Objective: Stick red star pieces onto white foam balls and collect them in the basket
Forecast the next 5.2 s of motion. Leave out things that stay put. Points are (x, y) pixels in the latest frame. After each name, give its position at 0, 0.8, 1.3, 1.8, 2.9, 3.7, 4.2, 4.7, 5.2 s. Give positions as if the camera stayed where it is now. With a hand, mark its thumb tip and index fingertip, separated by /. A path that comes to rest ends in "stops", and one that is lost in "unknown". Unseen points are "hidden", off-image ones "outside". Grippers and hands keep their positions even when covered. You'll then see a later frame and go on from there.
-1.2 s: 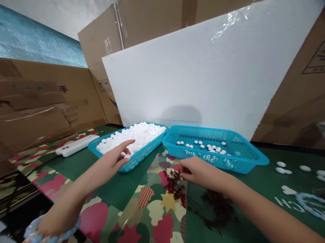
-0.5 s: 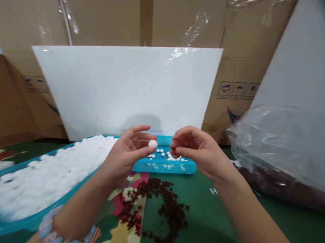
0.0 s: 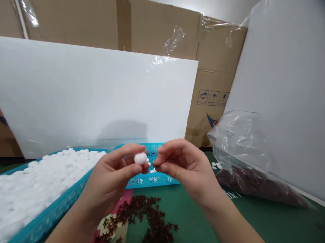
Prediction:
white foam ball: (141, 159) (143, 169) (144, 174) (144, 174) (151, 184) (150, 181) (139, 174) (139, 177) (140, 170)
red star piece: (154, 164) (149, 174) (150, 177) (150, 178) (155, 184) hidden hidden hidden hidden
left hand: (145, 164)/(142, 149) (145, 172)/(142, 163) (145, 176)/(144, 168) (145, 179)/(148, 173) (148, 191)/(157, 189) (146, 184)/(156, 181) (138, 179)/(143, 173) (142, 183)/(140, 177) (140, 171)/(141, 161)
right hand: (156, 171)/(162, 156) (152, 176)/(156, 148) (153, 180)/(160, 149) (152, 180)/(159, 151) (154, 178)/(167, 171) (150, 175)/(157, 164) (143, 177)/(146, 173) (142, 179)/(144, 175) (139, 174)/(140, 166)

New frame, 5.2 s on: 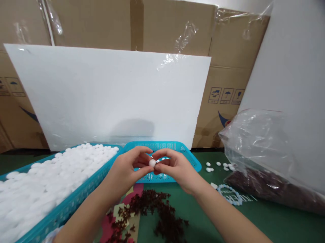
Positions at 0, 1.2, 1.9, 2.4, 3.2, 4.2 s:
white foam ball: hidden hidden hidden hidden (156, 153) (161, 167)
red star piece: hidden hidden hidden hidden (178, 159) (171, 172)
left hand: (153, 165)/(153, 155) (9, 235)/(14, 226) (11, 228)/(8, 227) (21, 215)/(14, 216) (159, 151)/(157, 146) (165, 172)/(160, 162)
right hand: (152, 167)/(153, 160) outside (143, 227)/(140, 242) (144, 234)/outside (179, 161)/(180, 154) (170, 178)/(176, 165)

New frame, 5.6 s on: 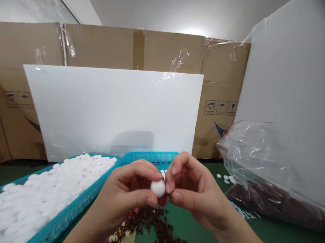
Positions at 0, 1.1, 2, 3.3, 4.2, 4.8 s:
white foam ball: (158, 188) (157, 181) (155, 184) (157, 171) (158, 172) (163, 178)
red star piece: (169, 194) (164, 183) (161, 182) (157, 170) (159, 163) (167, 172)
left hand: (163, 197)/(161, 179) (160, 188)/(160, 179) (161, 187)/(156, 186) (156, 171)/(158, 176) (159, 175)/(153, 172) (164, 179)/(165, 177)
right hand: (170, 204)/(177, 178) (162, 189)/(175, 173) (159, 181)/(166, 171) (157, 175)/(157, 172) (162, 172)/(159, 165) (165, 175)/(166, 174)

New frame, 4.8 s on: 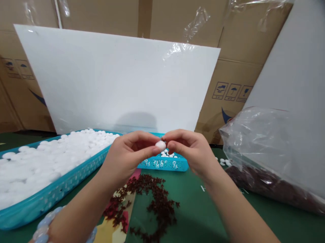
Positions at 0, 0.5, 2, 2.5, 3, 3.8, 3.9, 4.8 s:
white foam ball: (160, 146) (183, 146) (185, 139) hidden hidden hidden hidden hidden
red star piece: (166, 142) (240, 115) outside hidden hidden (132, 178) (131, 179) (129, 180)
left hand: (162, 149)/(163, 146) (189, 148)/(186, 150) (181, 129)/(185, 128) (62, 180)/(55, 184) (70, 159)/(74, 157) (124, 176)/(127, 165) (124, 177)/(126, 167) (119, 171)/(119, 157)
right hand: (163, 144)/(164, 143) (242, 109)/(248, 113) outside unknown

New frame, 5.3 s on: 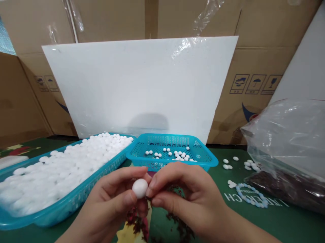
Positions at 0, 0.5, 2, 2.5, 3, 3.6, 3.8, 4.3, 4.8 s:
white foam ball: (140, 188) (138, 195) hidden (144, 210) (139, 207) (134, 203) (127, 198) (119, 203) (122, 203)
red star piece: (149, 198) (149, 206) (151, 204) hidden hidden hidden (129, 203) hidden hidden
left hand: (149, 191)/(145, 171) (147, 197)/(138, 188) unknown

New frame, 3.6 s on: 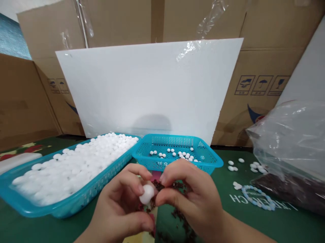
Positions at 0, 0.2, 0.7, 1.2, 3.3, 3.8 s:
white foam ball: (147, 194) (140, 189) (133, 193) (136, 193) hidden hidden
left hand: (158, 220)/(139, 197) (150, 199)/(134, 188) (131, 190)/(129, 188) (136, 189)/(132, 186) unknown
right hand: (151, 195)/(166, 193) (154, 195)/(161, 195) (154, 196)/(156, 209) (151, 201)/(153, 211) (177, 214)/(174, 209) (186, 177)/(184, 176)

